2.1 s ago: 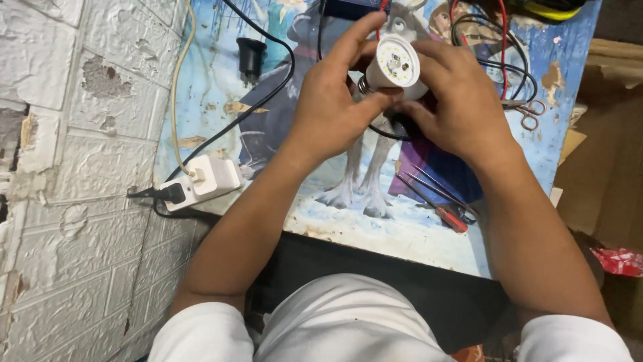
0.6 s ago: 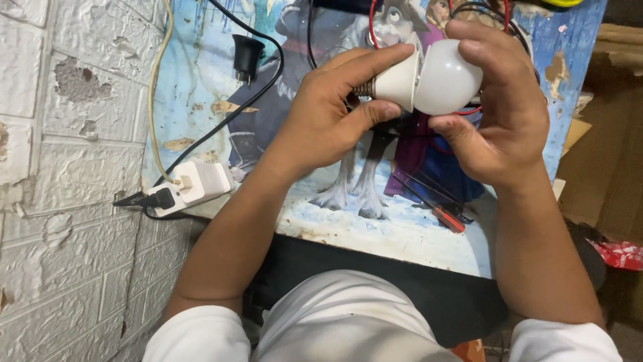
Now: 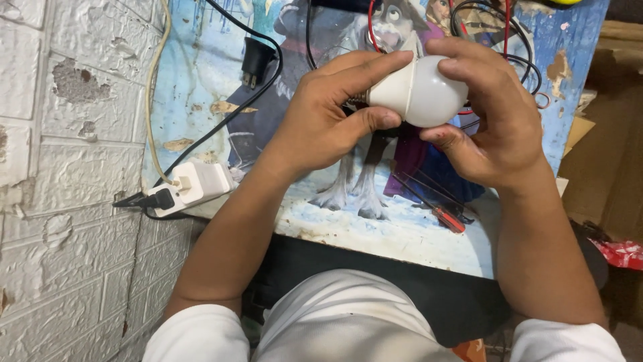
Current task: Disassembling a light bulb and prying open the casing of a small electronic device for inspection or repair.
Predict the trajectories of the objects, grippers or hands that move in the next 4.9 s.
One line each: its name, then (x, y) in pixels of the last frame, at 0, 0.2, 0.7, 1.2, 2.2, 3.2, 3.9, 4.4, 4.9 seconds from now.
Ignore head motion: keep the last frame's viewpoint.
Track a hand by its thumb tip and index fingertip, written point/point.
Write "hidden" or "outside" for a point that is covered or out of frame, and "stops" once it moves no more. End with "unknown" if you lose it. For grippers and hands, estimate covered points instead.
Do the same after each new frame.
white LED bulb body with screw base: (392, 92) (390, 96) (393, 105) (405, 112) (390, 149) (426, 119) (405, 124) (391, 134) (377, 144)
frosted bulb dome: (438, 92) (434, 98) (427, 106) (446, 123) (407, 156) (455, 124) (427, 123) (419, 114) (457, 115)
left hand: (398, 114)/(405, 58) (395, 116)/(406, 62) (393, 114)/(408, 71) (396, 121)/(423, 78) (390, 102)/(373, 135) (422, 123)/(419, 91) (397, 90)/(386, 109) (406, 90)/(398, 97) (432, 144)/(427, 62)
right hand: (430, 133)/(445, 67) (420, 139)/(436, 73) (414, 136)/(435, 84) (422, 158)/(435, 93) (396, 184)/(404, 128) (498, 112)/(454, 81) (431, 130)/(422, 88) (443, 91)/(416, 81) (409, 155)/(435, 77)

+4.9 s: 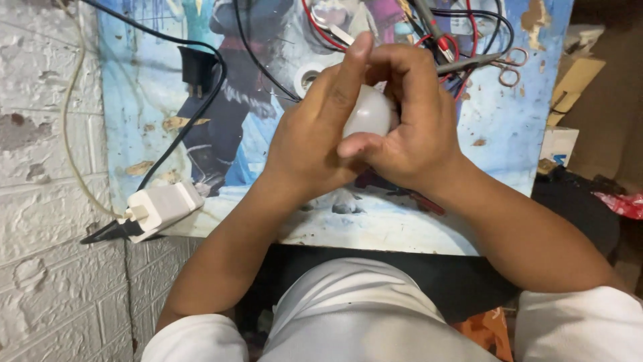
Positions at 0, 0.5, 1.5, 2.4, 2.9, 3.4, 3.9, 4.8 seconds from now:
white LED bulb body with screw base: (322, 144) (309, 156) (358, 202) (532, 161) (490, 170) hidden hidden hidden
frosted bulb dome: (369, 114) (322, 105) (360, 129) (547, 135) (527, 156) (527, 156) (527, 156) hidden
black power bank: hidden hidden hidden hidden hidden hidden (545, 99) (384, 102)
left hand: (385, 132)/(358, 46) (279, 93)/(310, 69) (262, 122)/(242, 49) (350, 126)/(349, 116) (333, 132)/(338, 120) (288, 140)/(285, 128) (343, 121)/(343, 116) (366, 105)/(344, 26)
right hand: (351, 154)/(376, 59) (310, 196)/(317, 79) (370, 165)/(356, 97) (526, 150)/(529, 125) (496, 135)/(505, 139) (493, 127)/(516, 92) (564, 105)/(572, 77) (406, 154)/(433, 140)

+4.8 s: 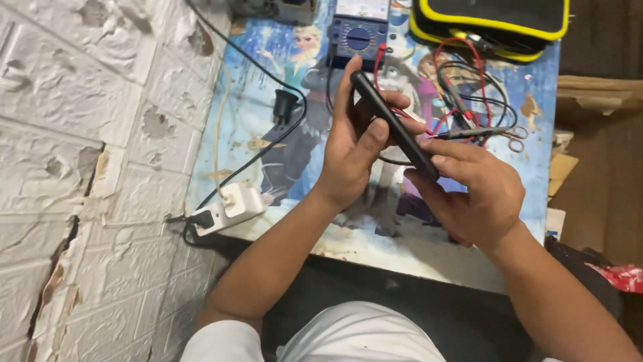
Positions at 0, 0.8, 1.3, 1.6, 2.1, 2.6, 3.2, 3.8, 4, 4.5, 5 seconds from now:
black power bank: (394, 125) (357, 124) (361, 122) (363, 123) (374, 132) (384, 138) (373, 131) (365, 135) (364, 140) (364, 136) (362, 134)
left hand: (379, 124)/(361, 62) (343, 104)/(349, 69) (363, 112)/(353, 75) (363, 111)/(358, 87) (352, 104)/(414, 114) (364, 120)/(397, 111) (364, 139)/(370, 85) (355, 154)/(365, 99) (355, 156)/(366, 109) (358, 150)/(368, 99) (378, 147)/(367, 102)
right hand: (413, 173)/(436, 157) (384, 192)/(401, 176) (386, 188)/(407, 172) (387, 188)/(408, 171) (395, 185)/(425, 167) (407, 188)/(436, 170) (384, 208)/(405, 190) (383, 205)/(395, 202) (383, 205)/(394, 203) (385, 205)/(398, 202) (386, 203)/(399, 200)

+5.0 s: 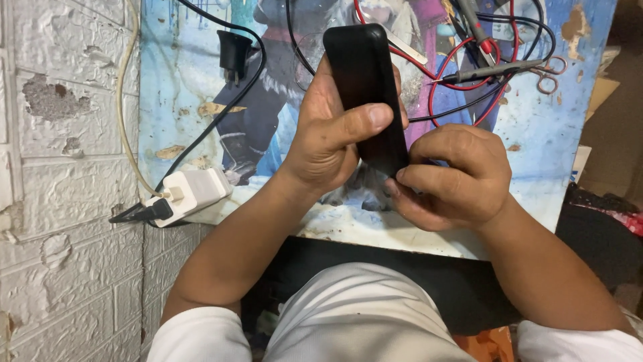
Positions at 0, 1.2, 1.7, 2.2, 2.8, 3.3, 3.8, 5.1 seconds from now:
black power bank: (367, 97) (353, 109) (321, 96) (328, 94) (332, 101) (336, 108) (339, 112) (355, 123)
left hand: (386, 112)/(375, 56) (314, 53)/(364, 71) (271, 32)/(313, 68) (287, 32)/(308, 21) (298, 39)/(310, 54) (305, 34)/(325, 64) (289, 30)/(322, 49) (338, 37)/(334, 79)
right hand: (389, 179)/(405, 176) (364, 193)/(364, 186) (597, 52)/(577, 49) (592, 31)/(588, 28) (495, 44)/(492, 52) (459, 30)/(472, 30) unknown

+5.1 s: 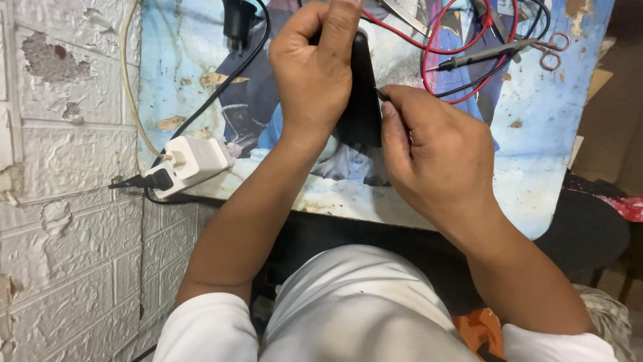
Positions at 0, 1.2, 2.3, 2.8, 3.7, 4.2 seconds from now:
black power bank: (362, 90) (359, 96) (359, 93) (358, 93) (363, 99) (365, 104)
small dark pry tool: (383, 97) (376, 88) (404, 118) (375, 72) (380, 76) (386, 98)
left hand: outside/(341, 45) (346, 5)/(322, 59) (345, 11)/(319, 49) (348, 4)/(313, 49) (350, 9)/(326, 64) (356, 13)/(334, 70)
right hand: (394, 110)/(385, 92) (391, 120)/(390, 106) (411, 124)/(402, 115) (385, 85)/(386, 94) (401, 103)/(410, 117) (408, 135)/(411, 139)

